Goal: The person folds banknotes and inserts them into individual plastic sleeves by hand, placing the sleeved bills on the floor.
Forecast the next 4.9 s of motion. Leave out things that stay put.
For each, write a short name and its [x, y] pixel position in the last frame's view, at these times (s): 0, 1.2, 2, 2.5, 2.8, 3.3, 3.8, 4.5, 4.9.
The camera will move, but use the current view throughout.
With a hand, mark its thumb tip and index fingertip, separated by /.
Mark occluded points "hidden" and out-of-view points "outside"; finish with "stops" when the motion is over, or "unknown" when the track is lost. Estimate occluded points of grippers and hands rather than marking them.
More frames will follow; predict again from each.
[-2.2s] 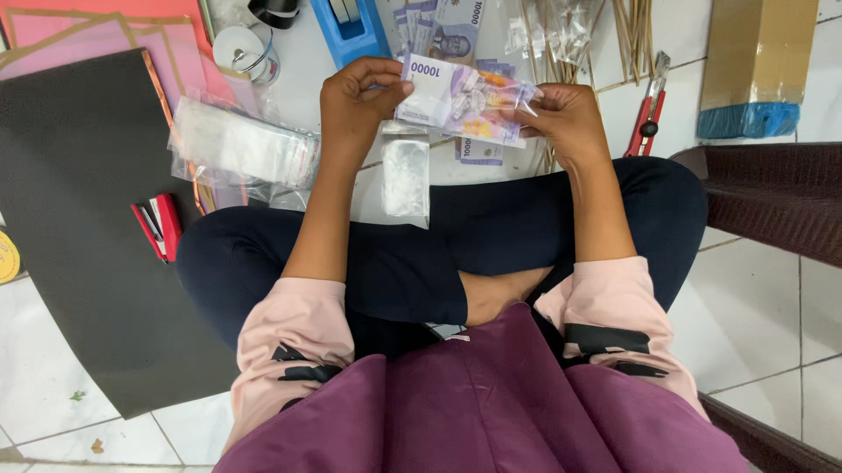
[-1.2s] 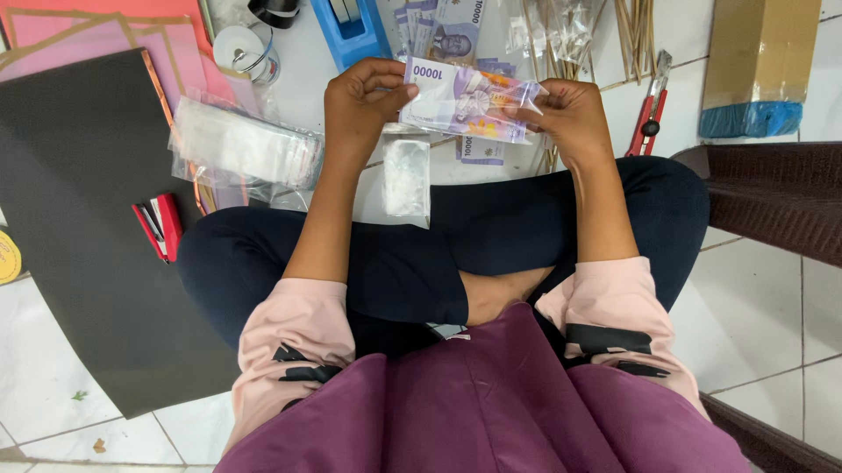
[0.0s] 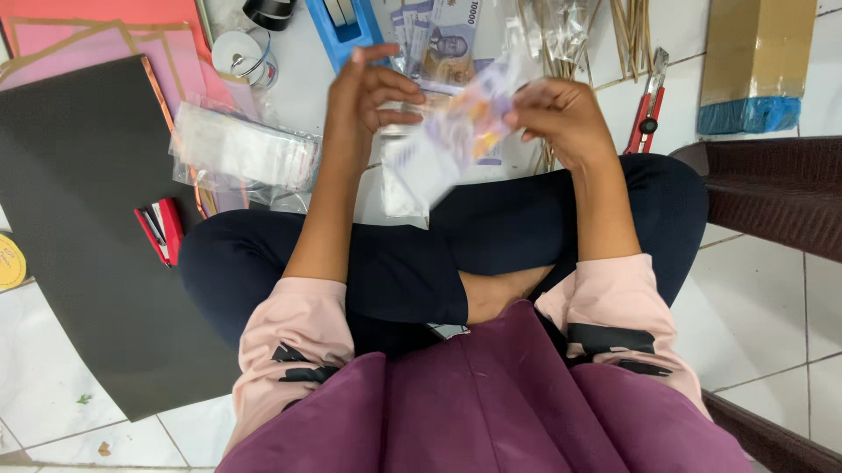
purple 10000 banknote in a clear sleeve: [451, 135] [458, 156] [458, 153] [462, 171] [406, 149] [288, 110] [293, 107] [303, 98] [317, 94]
left hand: [358, 51]/[401, 50] [431, 108]/[444, 102] [449, 114]/[446, 108] [463, 129]/[472, 104] [391, 110]/[410, 96] [228, 70]/[231, 52] [235, 69]/[236, 49] [254, 68]/[252, 43] [273, 62]/[274, 35]
right hand: [506, 118]/[512, 106] [493, 114]/[491, 103] [487, 119]/[489, 103] [495, 119]/[504, 101] [451, 101]/[457, 63] [349, 59]/[353, 63] [360, 80]/[362, 77] [371, 89]/[368, 83] [373, 91]/[367, 89]

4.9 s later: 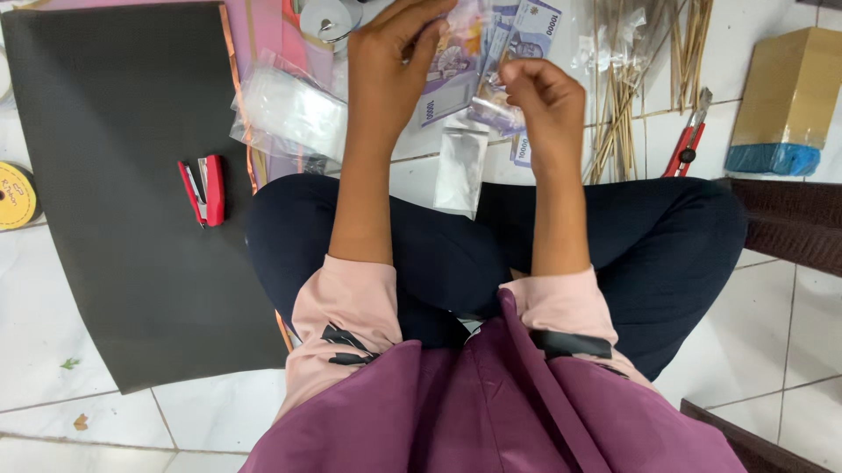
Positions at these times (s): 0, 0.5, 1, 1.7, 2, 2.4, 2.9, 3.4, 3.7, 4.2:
purple 10000 banknote in a clear sleeve: [451, 66] [492, 76] [492, 78] [547, 83] [533, 65] [523, 46] stops
purple 10000 banknote: hidden hidden hidden hidden hidden [555, 96] [561, 105] [623, 121] [634, 110] [640, 127]
clear plastic sleeve: [459, 169] [459, 169] [459, 169] [459, 169] [459, 169] [459, 169] [458, 162] [539, 124] [575, 133] [570, 147]
left hand: [436, 24]/outside [489, 38]/[503, 17] [495, 42]/[509, 20] [534, 87]/[552, 95] [497, 80]/[520, 86] [470, 140]/[452, 134] [443, 137]/[427, 113] [503, 121]/[506, 126] [550, 136]/[533, 138] [563, 148]/[554, 139]
right hand: [506, 72]/[502, 70] [508, 51]/[504, 52] [505, 50]/[509, 54] [550, 87]/[554, 83] [567, 93]/[550, 52] [524, 137]/[577, 111] [567, 130]/[580, 136] [632, 140]/[643, 130] [636, 131]/[643, 122] [640, 143]/[668, 142]

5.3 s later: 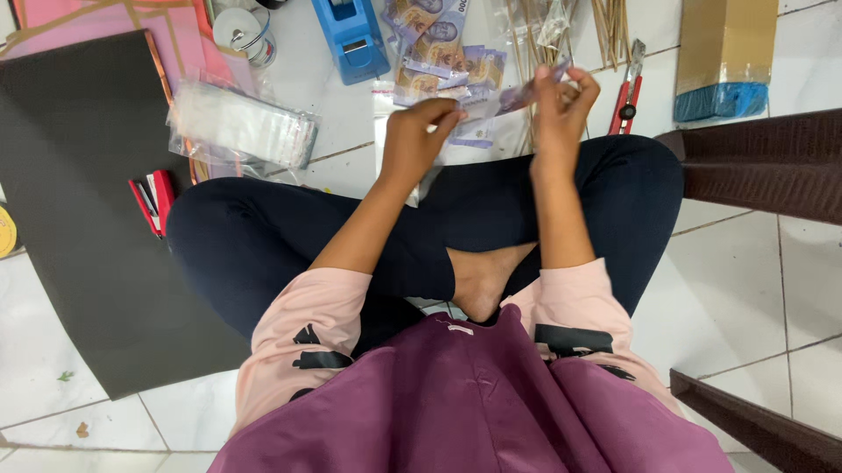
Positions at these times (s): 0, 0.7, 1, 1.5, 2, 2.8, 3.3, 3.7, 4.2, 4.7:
purple 10000 banknote: [529, 89] [507, 113] [497, 130] [475, 138] [461, 140] [482, 96] [464, 99] stops
clear plastic sleeve: [467, 108] [453, 113] [462, 126] [453, 134] [450, 135] [456, 87] stops
left hand: [462, 114]/[460, 110] [453, 117]/[450, 85] [459, 130]/[461, 100] [463, 133]/[466, 101] [465, 131]/[465, 98] [419, 92]/[408, 72] [419, 89]/[413, 82] [422, 94]/[422, 80] [426, 92]/[429, 77] [429, 90]/[431, 74]
right hand: [545, 72]/[566, 72] [534, 103]/[544, 97] [523, 114]/[531, 100] [509, 120]/[515, 105] [480, 132]/[484, 113] [527, 99]/[544, 93] [510, 109]/[521, 115] [499, 116]/[498, 105] [492, 113]/[511, 113] [487, 107]/[499, 101]

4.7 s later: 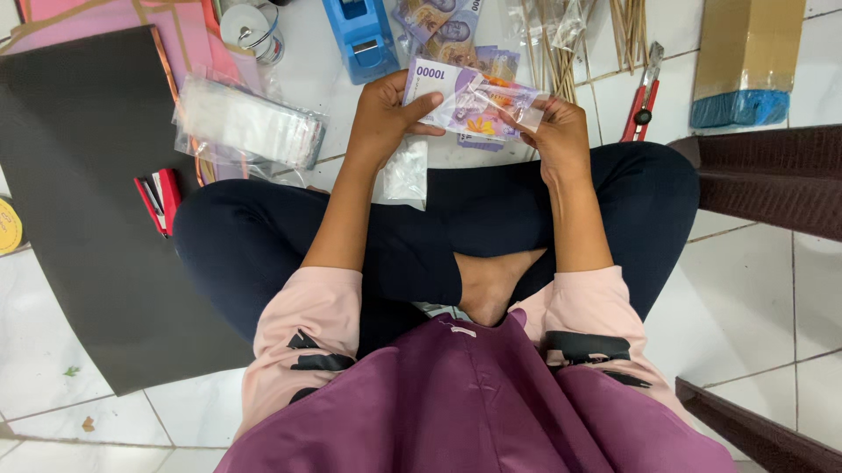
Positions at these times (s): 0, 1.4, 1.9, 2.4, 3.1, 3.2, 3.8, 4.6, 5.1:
purple 10000 banknote: [471, 101] [458, 70] [497, 110] [501, 118] [476, 111] [478, 111] [479, 114] [481, 116] [467, 105]
clear plastic sleeve: [478, 102] [460, 82] [495, 122] [498, 129] [477, 121] [479, 119] [479, 118] [481, 120] [471, 115]
left hand: [441, 96]/[443, 79] [451, 109]/[457, 89] [479, 136]/[491, 114] [484, 152]/[493, 112] [467, 120]/[465, 122] [474, 118]/[471, 117] [471, 122]/[469, 140] [468, 128]/[473, 135] [446, 94]/[451, 87]
right hand: [500, 113]/[512, 106] [466, 117]/[477, 96] [509, 98]/[533, 68] [499, 108]/[511, 89] [482, 110]/[488, 102] [484, 111]/[487, 104] [491, 113]/[493, 120] [496, 117]/[495, 122] [491, 103]/[498, 93]

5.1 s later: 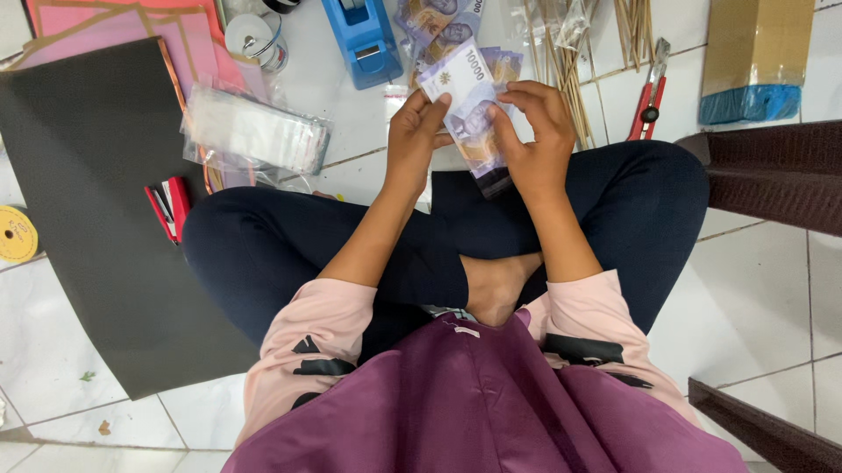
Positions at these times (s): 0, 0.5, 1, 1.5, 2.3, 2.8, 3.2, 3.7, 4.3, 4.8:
left hand: [448, 97]/[453, 89] [473, 118]/[468, 97] [478, 121]/[484, 117] [476, 119]/[473, 105] [467, 126]/[469, 112] [471, 126]/[475, 115] [471, 121]/[469, 112] [470, 129]/[476, 117] [468, 127]/[467, 115] [471, 132]/[474, 118]
right hand: [494, 105]/[500, 95] [480, 112]/[486, 104] [491, 112]/[491, 111] [485, 112]/[484, 109] [488, 120]/[485, 123] [493, 120]/[491, 128] [498, 114]/[493, 118] [492, 119]/[490, 125] [488, 119]/[487, 120] [495, 119]/[495, 126]

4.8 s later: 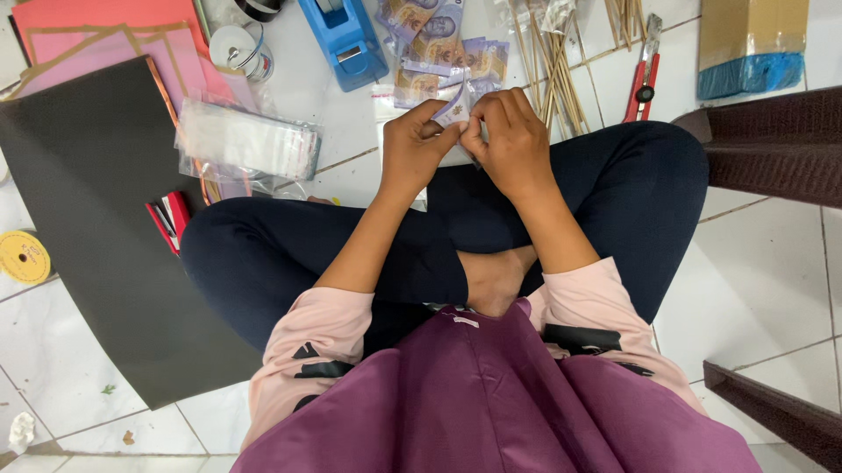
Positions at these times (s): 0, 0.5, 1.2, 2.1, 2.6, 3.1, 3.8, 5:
purple 10000 banknote: [457, 110] [448, 108] [455, 106] [457, 106] [463, 102] [449, 95] [432, 97] [425, 100]
clear plastic sleeve: [458, 112] [450, 110] [457, 109] [458, 108] [464, 104] [460, 101] [443, 106] [429, 108]
left hand: [455, 126]/[457, 112] [451, 122]/[451, 108] [463, 121]/[463, 110] [465, 117]/[460, 108] [464, 114]/[457, 102] [413, 95]/[393, 71] [409, 87]/[360, 50] [415, 84]/[360, 39]
right hand: [477, 112]/[477, 119] [469, 109]/[462, 110] [476, 110]/[483, 112] [482, 99]/[478, 100] [495, 93]/[490, 96] [582, 57]/[598, 39] [530, 78]/[533, 56] [657, 58]/[647, 35]

